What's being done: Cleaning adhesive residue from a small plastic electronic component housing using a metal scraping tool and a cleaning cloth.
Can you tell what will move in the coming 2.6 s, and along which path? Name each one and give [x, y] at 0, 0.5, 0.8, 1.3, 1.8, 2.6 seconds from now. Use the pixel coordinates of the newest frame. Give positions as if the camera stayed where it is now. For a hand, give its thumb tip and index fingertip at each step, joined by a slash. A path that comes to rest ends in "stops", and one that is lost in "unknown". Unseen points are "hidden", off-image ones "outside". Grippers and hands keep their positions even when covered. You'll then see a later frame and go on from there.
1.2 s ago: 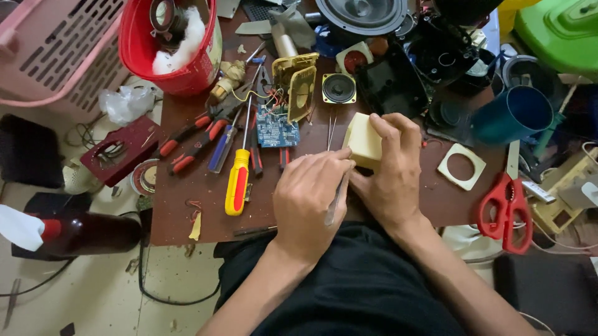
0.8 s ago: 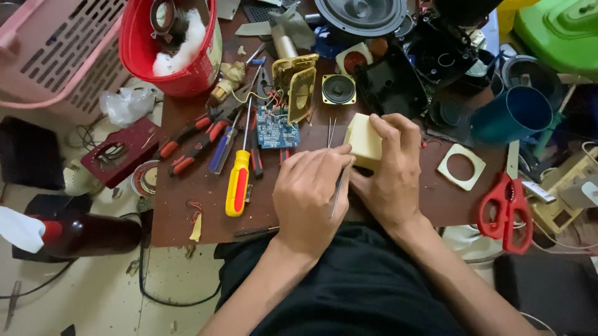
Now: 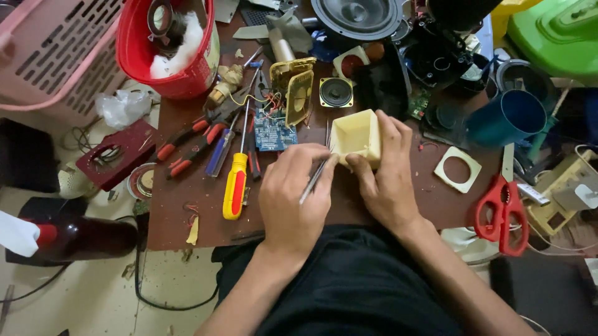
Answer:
cream plastic housing box: [356, 138] [353, 139] [357, 152] [344, 143] [369, 157] [379, 165]
thin metal scraping tool: [314, 180] [308, 164] [292, 144] [280, 162] [278, 163] [316, 158]
left hand: [337, 156]/[333, 155] [332, 155]/[327, 157] [327, 140]/[319, 139] [310, 152]/[305, 155] [312, 150]/[307, 148] [344, 153]/[338, 161]
right hand: [349, 152]/[380, 110] [344, 156]/[377, 111] [339, 168]/[362, 121] [338, 174]/[332, 120] [358, 175]/[378, 124] [390, 194]/[388, 140]

